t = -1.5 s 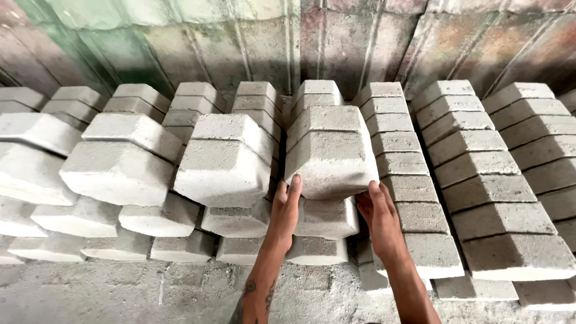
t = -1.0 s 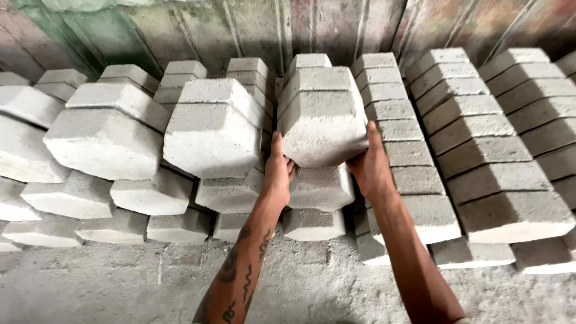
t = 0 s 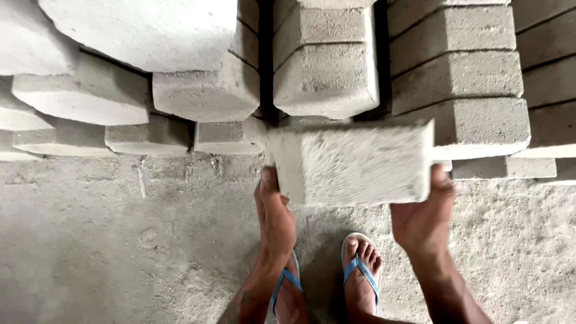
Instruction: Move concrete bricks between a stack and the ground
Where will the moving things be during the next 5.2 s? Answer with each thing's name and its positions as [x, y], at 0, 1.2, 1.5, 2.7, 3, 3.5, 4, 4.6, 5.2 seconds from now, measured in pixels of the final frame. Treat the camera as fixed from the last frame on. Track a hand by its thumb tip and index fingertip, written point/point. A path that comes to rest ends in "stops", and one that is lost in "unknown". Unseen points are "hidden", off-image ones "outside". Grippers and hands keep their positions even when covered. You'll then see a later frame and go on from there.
hexagonal concrete brick: [351, 165] [318, 162] [317, 164] [317, 160] [317, 160] [317, 159] [320, 160] [326, 184] [326, 184]
hexagonal concrete brick: [335, 4] [335, 4] [335, 4] [335, 4] [335, 4] [335, 4] [335, 4] [335, 4] outside
left hand: [270, 174]/[302, 156] [282, 168]/[291, 165] [282, 168]/[291, 163] [278, 159]/[283, 157] [278, 156]/[282, 153] [280, 156]/[283, 151] [282, 155]/[283, 152] [280, 157]/[271, 138] outside
right hand: [440, 169]/[408, 128] [359, 166]/[349, 163] [360, 164]/[353, 166] [360, 160]/[353, 164] [359, 158]/[355, 165] [360, 159]/[356, 166] [361, 162]/[353, 168] [355, 171]/[370, 143] outside

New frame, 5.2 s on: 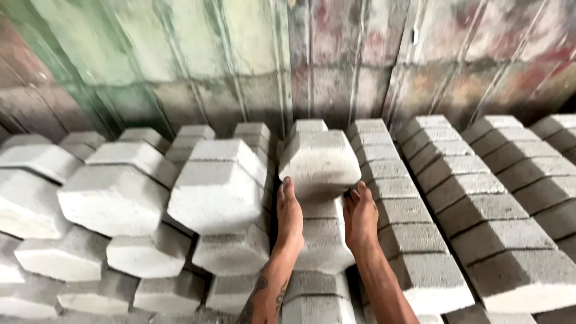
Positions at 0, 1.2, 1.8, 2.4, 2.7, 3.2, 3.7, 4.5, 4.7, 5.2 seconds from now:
hexagonal concrete brick: [320, 165] [328, 178] [340, 274] [328, 290] [327, 289] [325, 285] [328, 284] [331, 283] [331, 283] [325, 282]
left hand: [286, 177]/[282, 179] [286, 181]/[284, 181] [290, 275]/[291, 256] [290, 290]/[291, 283] [290, 287]/[291, 281] [291, 282]/[294, 276] [286, 281]/[295, 273] [289, 284]/[301, 277] [290, 285]/[298, 275] outside
right hand: [359, 182]/[360, 189] [365, 171]/[359, 185] [403, 276]/[384, 257] [375, 297]/[365, 303] [371, 291]/[362, 297] [370, 288]/[365, 295] [375, 281]/[360, 279] [375, 281]/[362, 276] [378, 286]/[358, 279] outside

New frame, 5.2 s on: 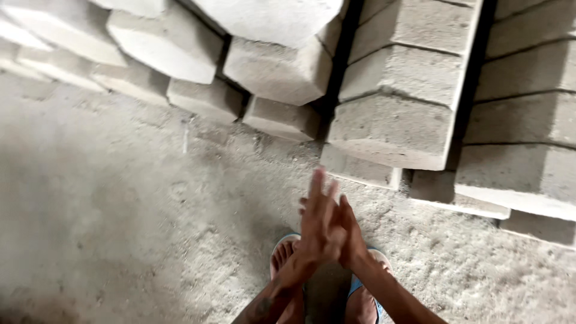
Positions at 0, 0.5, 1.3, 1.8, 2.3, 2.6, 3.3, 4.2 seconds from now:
left hand: [317, 205]/[316, 179] [278, 211]/[263, 176] [269, 209]/[267, 173] [259, 198]/[269, 158] [275, 195]/[278, 161] [282, 180]/[281, 150] [252, 164]/[254, 147] [250, 158]/[252, 144]
right hand: [348, 197]/[319, 191] [316, 179]/[286, 181] [267, 146]/[257, 158] [267, 150]/[268, 159] [268, 151]/[278, 153] [270, 151]/[281, 147] [263, 171]/[279, 152] [272, 165]/[291, 152]

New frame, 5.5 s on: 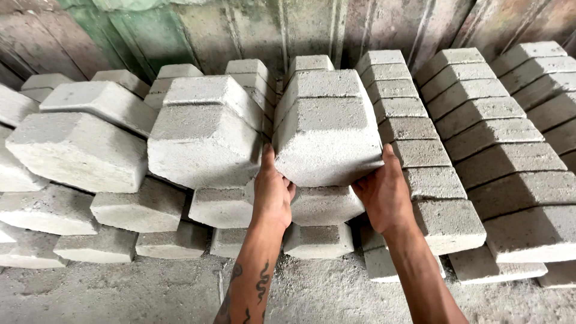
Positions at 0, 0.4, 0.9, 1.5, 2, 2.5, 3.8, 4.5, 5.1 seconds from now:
hexagonal concrete brick: [328, 141] [329, 146] [338, 284] [323, 278] [321, 272] [321, 272] [314, 281] stops
hexagonal concrete brick: [322, 85] [322, 85] [322, 85] [322, 85] [322, 85] [322, 85] [322, 85] [322, 85] [322, 123]
left hand: [265, 141]/[270, 152] [276, 149]/[279, 164] [268, 284]/[274, 260] [286, 283]/[294, 278] [286, 276]/[290, 271] [285, 272]/[292, 267] [268, 272]/[265, 259] [271, 142]/[267, 142] [268, 123]/[269, 134]
right hand: [395, 142]/[365, 151] [393, 149]/[363, 152] [408, 291]/[387, 273] [363, 282]/[351, 273] [361, 279]/[348, 271] [362, 282]/[350, 275] [335, 305]/[361, 273] [378, 150]/[378, 147] [389, 118]/[365, 137]

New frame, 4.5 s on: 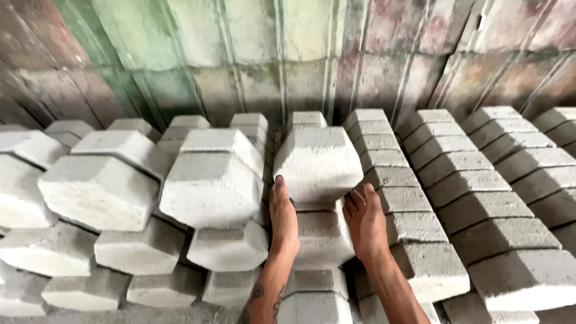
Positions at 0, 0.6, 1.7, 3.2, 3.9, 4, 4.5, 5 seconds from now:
hexagonal concrete brick: [318, 165] [320, 164] [346, 269] [321, 273] stops
left hand: [281, 176]/[276, 178] [278, 163]/[276, 173] [280, 280]/[280, 252] [277, 282]/[283, 275] [289, 301]/[281, 291] [305, 314]/[279, 303] [306, 316]/[278, 305] outside
right hand: [365, 184]/[365, 184] [373, 161]/[356, 177] [398, 275]/[384, 256] [373, 279]/[342, 275] [361, 319]/[357, 303] [342, 320]/[353, 309] [330, 308]/[347, 299] outside

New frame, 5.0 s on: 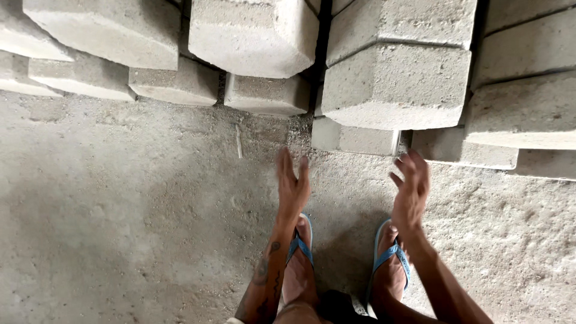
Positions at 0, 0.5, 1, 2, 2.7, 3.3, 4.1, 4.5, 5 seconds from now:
small white stick: [239, 141] [239, 141] [239, 141] [239, 141] [217, 117] hidden hidden hidden hidden
left hand: [307, 157]/[291, 146] [324, 154]/[307, 127] [328, 159]/[309, 130] [267, 147]/[269, 139] [224, 133]/[228, 131] [243, 128]/[231, 112] [313, 205]/[298, 166] [268, 197]/[236, 152] [214, 195]/[182, 136]
right hand: [398, 165]/[406, 151] [356, 191]/[342, 190] [344, 180]/[333, 186] [337, 178]/[326, 188] [311, 170]/[303, 180] [295, 171]/[289, 182] [288, 147]/[263, 150] [259, 131]/[223, 145] [226, 138]/[199, 153]

